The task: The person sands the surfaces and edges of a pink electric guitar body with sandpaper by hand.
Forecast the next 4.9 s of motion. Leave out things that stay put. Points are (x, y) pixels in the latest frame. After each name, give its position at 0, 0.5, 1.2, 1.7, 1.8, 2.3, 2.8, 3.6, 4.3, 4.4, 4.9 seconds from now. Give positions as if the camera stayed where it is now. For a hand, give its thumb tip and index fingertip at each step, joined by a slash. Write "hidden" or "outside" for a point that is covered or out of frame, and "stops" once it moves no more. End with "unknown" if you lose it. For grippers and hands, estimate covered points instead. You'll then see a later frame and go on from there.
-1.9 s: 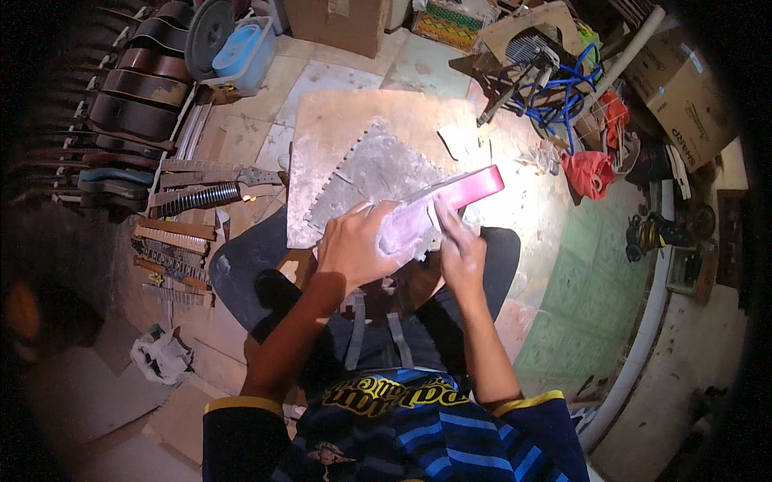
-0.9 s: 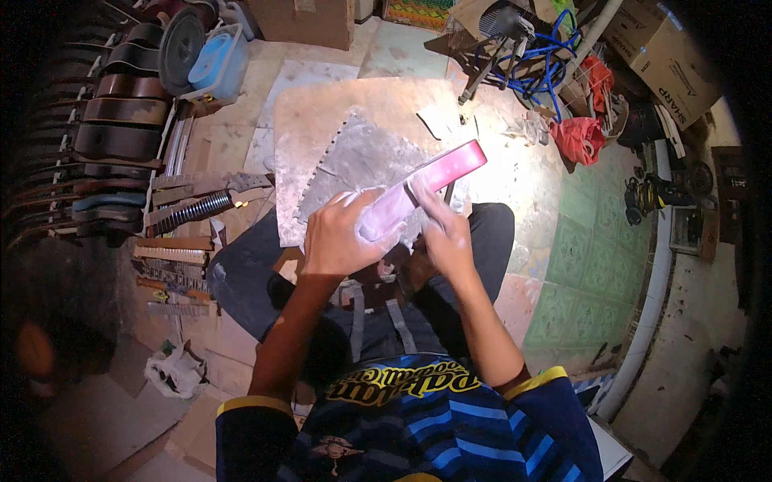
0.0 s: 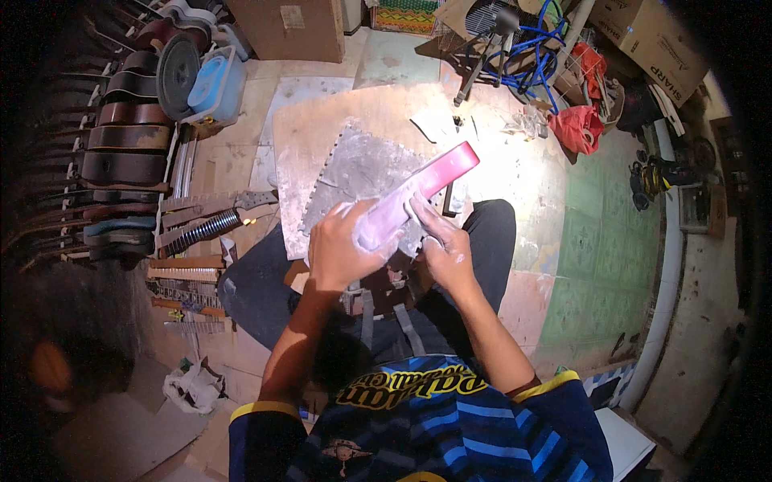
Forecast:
pink electric guitar body: (398, 205) (393, 201) (401, 199) (393, 216) (387, 220) (400, 230) (401, 230) (391, 217) (391, 219) (389, 215) (394, 209)
folded piece of sandpaper: (411, 202) (404, 195) (450, 155) (463, 176) (461, 179) (476, 192) (438, 248) (412, 248) (408, 254) (405, 239) (420, 202)
left hand: (394, 235)/(372, 202) (390, 231)/(369, 199) (392, 230)/(373, 197) (411, 250)/(395, 216) (418, 267)/(408, 230) (424, 292)/(429, 255) (424, 286)/(412, 252) (423, 272)/(391, 216) (423, 286)/(377, 216) (421, 282)/(375, 212) (396, 250)/(380, 200)
right hand: (430, 234)/(410, 195) (425, 223)/(404, 186) (455, 196)/(438, 154) (465, 204)/(445, 168) (474, 205)/(453, 171) (489, 225)/(464, 199) (467, 261)/(433, 237) (447, 273)/(408, 244) (450, 283)/(399, 258) (442, 273)/(399, 248) (437, 243)/(410, 208)

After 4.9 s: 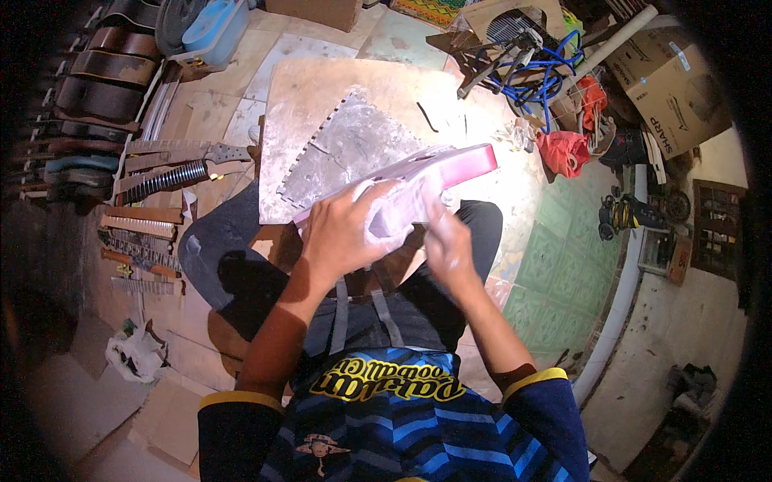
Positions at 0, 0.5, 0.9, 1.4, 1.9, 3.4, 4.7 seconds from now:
pink electric guitar body: (404, 190) (409, 154) (384, 146) (376, 149) (369, 150) (378, 144) (408, 163)
folded piece of sandpaper: (427, 189) (380, 175) (397, 138) (411, 127) (382, 127) (443, 96) (464, 130)
left hand: (396, 233)/(392, 178) (368, 187)/(368, 139) (355, 138)/(343, 110) (357, 148)/(338, 108) (347, 137)/(326, 99) (353, 142)/(332, 105) (385, 194)/(361, 152)
right hand: (433, 234)/(417, 193) (395, 204)/(389, 162) (378, 170)/(388, 130) (417, 155)/(411, 119) (394, 158)/(388, 123) (433, 138)/(436, 98) (456, 174)/(448, 132)

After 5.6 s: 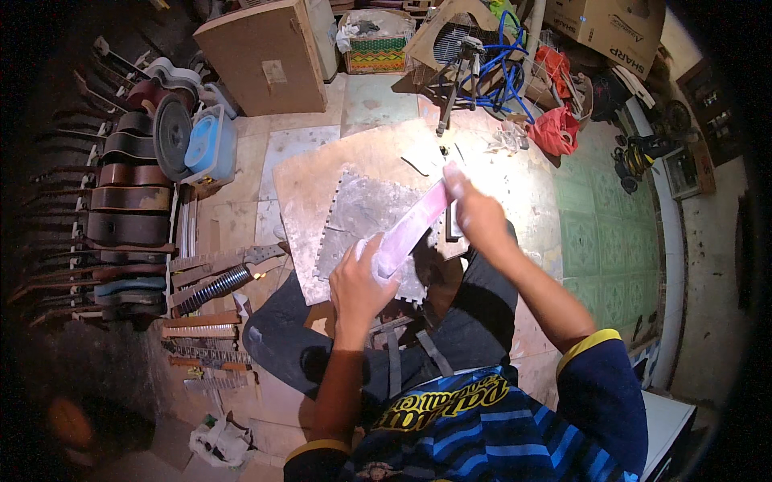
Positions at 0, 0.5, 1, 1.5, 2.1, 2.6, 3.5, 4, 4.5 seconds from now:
pink electric guitar body: (410, 229) (408, 226) (410, 215) (402, 215) (373, 226) (399, 223) (404, 240) stops
folded piece of sandpaper: (450, 174) (445, 178) (479, 172) (455, 212) (442, 226) (450, 232) (425, 232) (424, 230) (424, 226)
left hand: (401, 267)/(378, 237) (399, 261)/(371, 234) (393, 251)/(361, 227) (375, 243)/(357, 218) (413, 204)/(396, 169) (381, 253)/(346, 223) (413, 261)/(388, 240) stops
right hand: (453, 215)/(438, 191) (455, 217)/(439, 185) (488, 186)/(478, 173) (473, 229)/(461, 210) (451, 242)/(446, 226) (466, 232)/(460, 224) (437, 255)/(425, 226) (441, 253)/(419, 223) (444, 253)/(420, 223)

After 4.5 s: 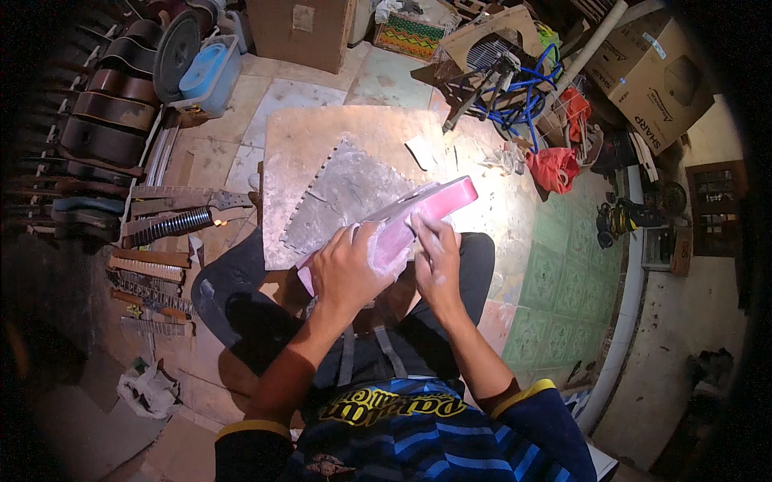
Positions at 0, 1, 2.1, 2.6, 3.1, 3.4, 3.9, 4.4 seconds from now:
folded piece of sandpaper: (416, 222) (415, 211) (430, 202) (442, 200) (448, 209) (461, 201) (452, 200) (438, 196)
left hand: (397, 256)/(376, 230) (395, 257)/(372, 229) (394, 253)/(366, 223) (396, 256)/(370, 227) (409, 279)/(390, 250) (410, 278)/(390, 248) (397, 262)/(375, 230) (391, 251)/(364, 220)
right hand: (427, 255)/(415, 218) (427, 240)/(412, 203) (447, 227)/(429, 196) (456, 217)/(441, 186) (467, 230)/(445, 202) (475, 219)/(454, 196) (465, 230)/(448, 195) (455, 226)/(436, 189)

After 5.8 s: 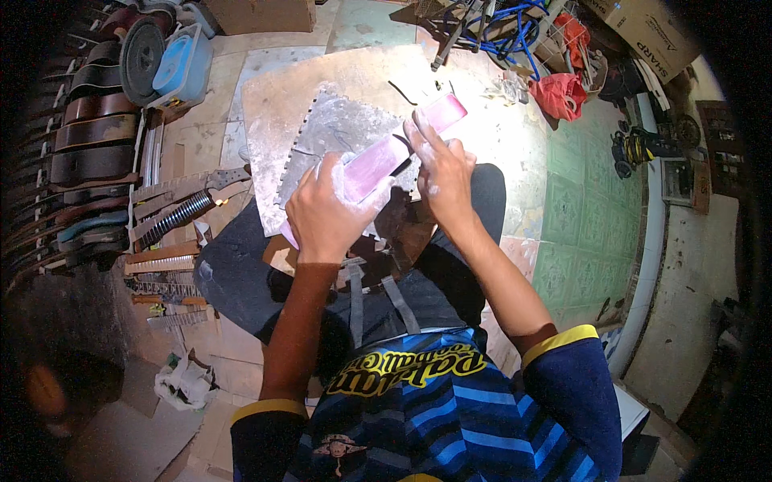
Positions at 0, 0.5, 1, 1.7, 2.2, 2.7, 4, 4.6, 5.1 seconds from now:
pink electric guitar body: (380, 163) (381, 165) (382, 164) (382, 170) (395, 182) (393, 190) (385, 186) (390, 181) (390, 181)
folded piece of sandpaper: (414, 125) (412, 129) (416, 144) (408, 149) (484, 188) (500, 176) (492, 154) (449, 170) (453, 172)
left hand: (384, 186)/(346, 161) (384, 188)/(348, 164) (383, 189)/(346, 166) (385, 194)/(349, 166) (400, 220)/(369, 191) (415, 232)/(389, 206) (411, 222)/(381, 193) stops
right hand: (432, 177)/(408, 132) (435, 166)/(406, 121) (437, 179)/(410, 137) (419, 188)/(396, 150) (488, 170)/(480, 158) (485, 169)/(484, 168) (466, 148)/(477, 165) (445, 161)/(457, 177) (444, 164)/(457, 178)

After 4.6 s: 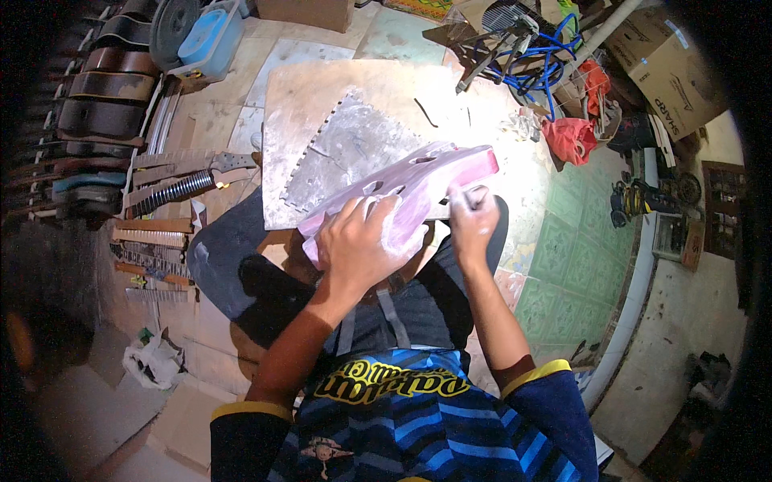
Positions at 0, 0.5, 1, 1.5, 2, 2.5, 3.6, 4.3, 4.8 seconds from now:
folded piece of sandpaper: (461, 194) (464, 196) (476, 188) (487, 185) (486, 176) (459, 181) (473, 177) (449, 192) (456, 191)
right hand: (459, 185)/(467, 202) (457, 187)/(467, 203) (469, 180)/(477, 193) (477, 181)/(487, 190) (474, 172)/(486, 180) (448, 181)/(460, 184) (464, 171)/(479, 178) (450, 185)/(462, 192) (453, 190)/(462, 196)

